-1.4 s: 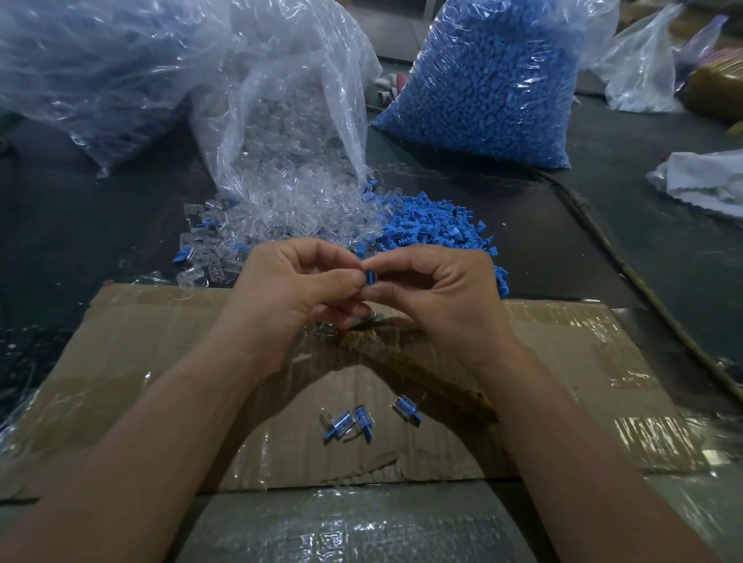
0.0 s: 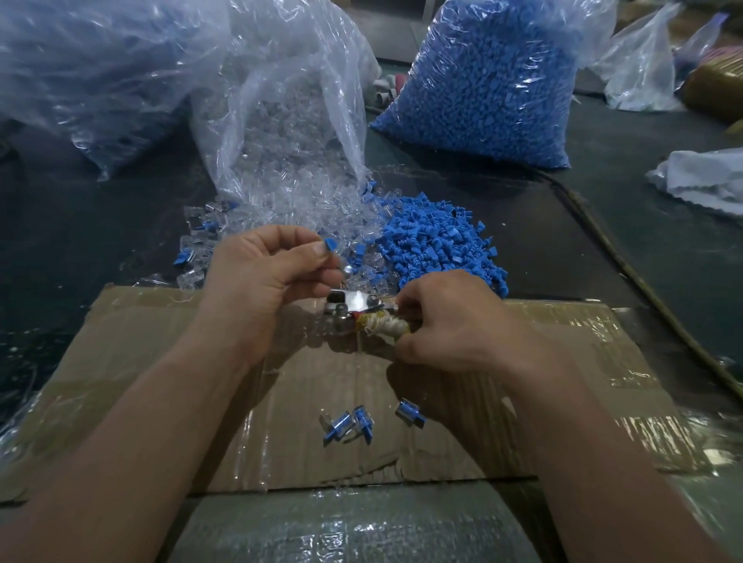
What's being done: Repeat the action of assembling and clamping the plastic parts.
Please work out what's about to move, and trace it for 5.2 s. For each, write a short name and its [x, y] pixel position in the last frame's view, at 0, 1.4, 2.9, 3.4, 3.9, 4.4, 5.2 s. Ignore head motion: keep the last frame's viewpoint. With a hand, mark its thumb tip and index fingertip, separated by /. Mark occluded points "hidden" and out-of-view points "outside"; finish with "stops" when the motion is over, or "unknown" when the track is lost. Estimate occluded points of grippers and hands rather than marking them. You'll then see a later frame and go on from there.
metal pliers with taped handle: [385, 322] [385, 276] [384, 308] [381, 330] [392, 351] stops
blue and clear plastic part: [331, 246] [332, 247] [376, 420] [391, 424] stops
left hand: [326, 255]/[325, 248] [334, 253]/[333, 247] [358, 418]/[370, 412] [314, 265]/[318, 249] [325, 260]/[325, 262] [330, 253]/[330, 259] [351, 275]/[350, 265]
right hand: [380, 341]/[391, 328] [384, 302]/[395, 298] [359, 347]/[377, 290] [361, 375]/[369, 296] [391, 288]/[399, 291] [387, 285]/[397, 276] [396, 261]/[394, 250]

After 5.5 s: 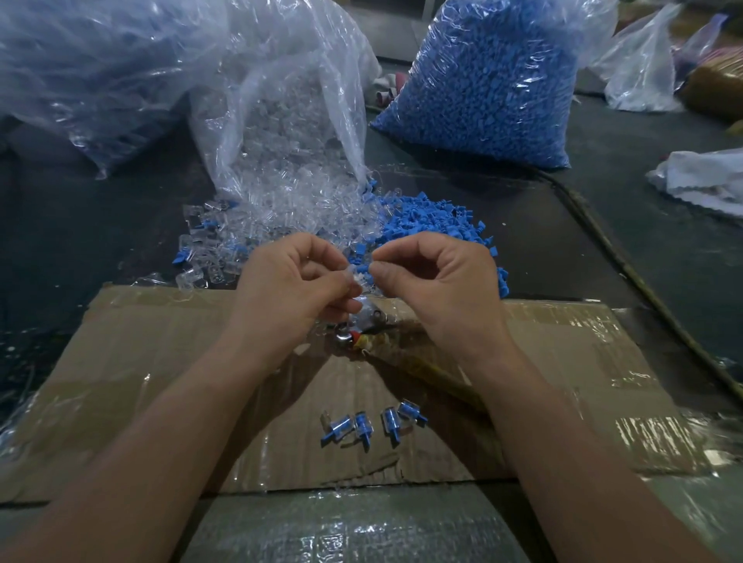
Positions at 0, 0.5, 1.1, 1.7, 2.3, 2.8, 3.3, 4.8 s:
metal pliers with taped handle: [392, 352] [392, 352] [392, 352] [392, 352] [392, 352] [392, 352] [387, 341] [387, 275]
blue and clear plastic part: [362, 273] [360, 270] [362, 273] [366, 277] [365, 280] [349, 265] [344, 260] [334, 243]
left hand: [354, 276]/[350, 269] [359, 277]/[358, 265] [365, 284]/[357, 273] [362, 284]/[362, 277] [363, 293]/[369, 285] [346, 276]/[343, 265] [339, 268]/[337, 261] [339, 252]/[335, 245]
right hand: [363, 270]/[365, 258] [359, 282]/[350, 260] [359, 288]/[350, 258] [359, 295]/[353, 261] [362, 289]/[356, 257] [385, 328]/[388, 286] [381, 368]/[391, 322] [382, 304]/[391, 286]

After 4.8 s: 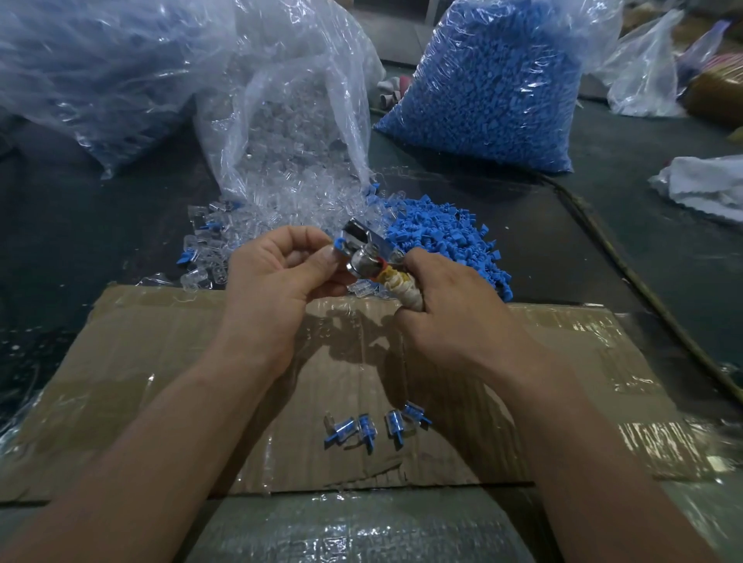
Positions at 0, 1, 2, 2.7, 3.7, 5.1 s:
metal pliers with taped handle: [392, 277] [400, 271] [385, 327] [384, 334] [398, 348] [398, 348]
blue and clear plastic part: [339, 245] [342, 252] [386, 452] stops
blue and clear plastic part: hidden hidden hidden hidden [362, 271] [373, 286]
left hand: [344, 254]/[340, 246] [339, 262]/[338, 255] [304, 255]/[306, 238] [333, 257]/[328, 257] [366, 297]/[373, 270] [380, 298]/[381, 284]
right hand: [386, 306]/[396, 288] [397, 302]/[401, 284] [362, 368]/[389, 307] [364, 347]/[378, 301] [422, 250]/[415, 247] [375, 302]/[365, 272]

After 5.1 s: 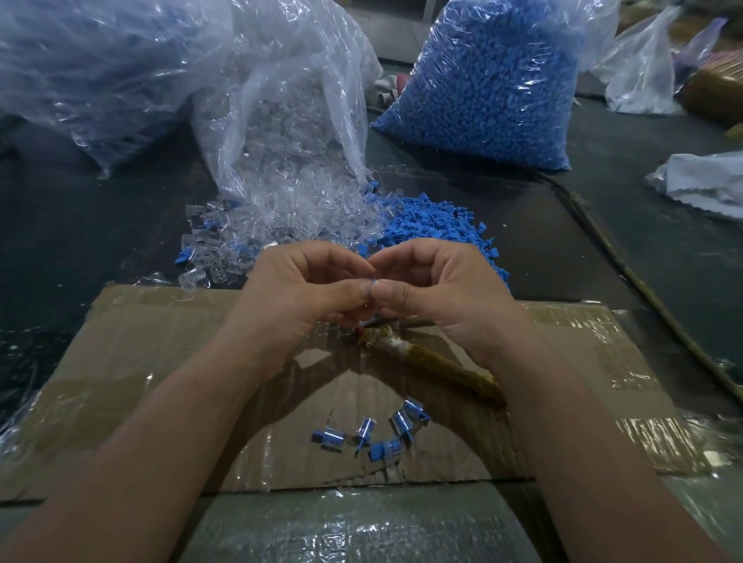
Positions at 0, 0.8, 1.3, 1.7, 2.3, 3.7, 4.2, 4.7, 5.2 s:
metal pliers with taped handle: [397, 346] [397, 346] [397, 346] [397, 346] [387, 337] [384, 271] [384, 273] [379, 276] [404, 275]
blue and clear plastic part: [371, 284] [373, 278] [374, 280] [374, 281] [349, 262] [331, 240] [329, 243] [324, 244] [376, 346]
left hand: [379, 296]/[380, 282] [362, 288]/[370, 280] [365, 291]/[372, 280] [367, 293]/[374, 285] [347, 271]/[344, 261] [337, 251]/[332, 241] [336, 251]/[332, 244] [328, 248]/[327, 242] [368, 348]/[372, 349]
right hand: [374, 300]/[364, 270] [363, 293]/[358, 245] [365, 290]/[361, 244] [365, 291]/[363, 243] [389, 363]/[384, 296] [394, 309]/[393, 283] [390, 312]/[393, 293] [378, 309]/[379, 288] [402, 306]/[411, 272]

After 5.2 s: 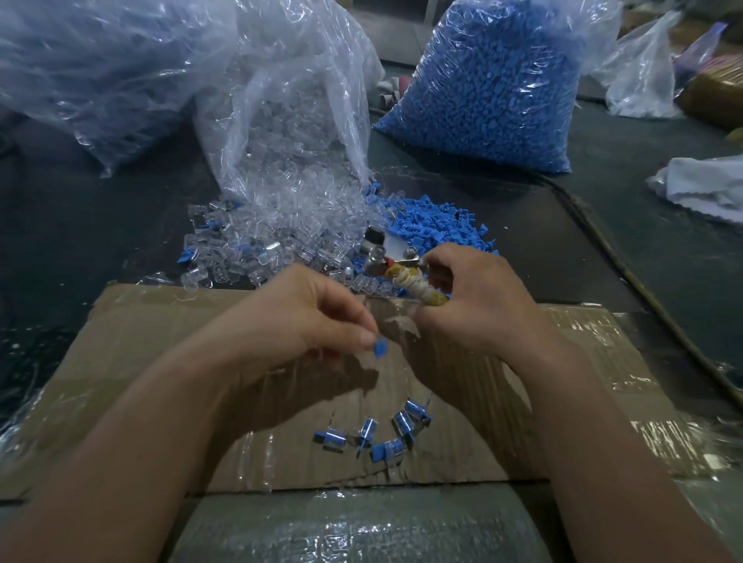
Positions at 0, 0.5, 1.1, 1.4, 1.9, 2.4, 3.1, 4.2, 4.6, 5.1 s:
metal pliers with taped handle: [406, 276] [396, 328] [380, 330] [396, 345] [396, 345] [396, 345] [396, 345] [396, 345] [396, 345] [388, 339]
blue and clear plastic part: [378, 347] [392, 407] stops
blue and clear plastic part: hidden hidden hidden hidden hidden [331, 262] [366, 271] [367, 280] [368, 283] [349, 264]
left hand: [371, 349]/[375, 350] [385, 333]/[388, 324] [295, 262]/[293, 225] [287, 265]/[283, 232] [297, 252]/[294, 218] [326, 263]/[326, 251] [359, 277]/[361, 262] [365, 293]/[362, 281] [365, 294]/[364, 284] [346, 278]/[344, 265]
right hand: [404, 307]/[413, 274] [365, 362]/[383, 308] [368, 336]/[378, 304] [447, 251]/[445, 258] [417, 289]/[414, 271] [422, 272]/[421, 275] [372, 276]/[367, 267] [362, 291]/[356, 253] [367, 287]/[358, 257] [387, 361]/[387, 298]

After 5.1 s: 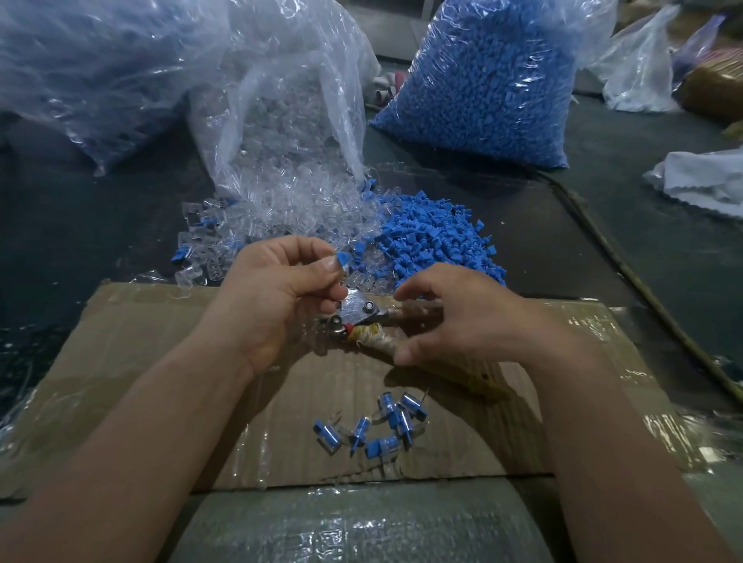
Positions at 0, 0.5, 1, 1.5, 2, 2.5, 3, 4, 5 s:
metal pliers with taped handle: [383, 335] [385, 315] [409, 258] [387, 268] [387, 269] [387, 273] [387, 271] [397, 303] [391, 344]
blue and clear plastic part: [342, 260] [330, 250] [326, 241] [330, 239] [332, 241] [332, 245] [331, 242] hidden [310, 400]
left hand: [340, 274]/[338, 262] [332, 262]/[328, 250] [329, 253]/[323, 243] [332, 248]/[328, 240] [334, 250]/[332, 242] [334, 253]/[334, 248] [332, 252]/[330, 245] [375, 380]/[377, 375] [303, 251]/[303, 249]
right hand: [383, 357]/[383, 294] [388, 333]/[393, 322] [420, 287]/[418, 270] [396, 297]/[396, 276] [391, 298]/[394, 281] [390, 299]/[398, 295] [390, 299]/[390, 283] [381, 339]/[404, 292] [379, 320]/[395, 307]

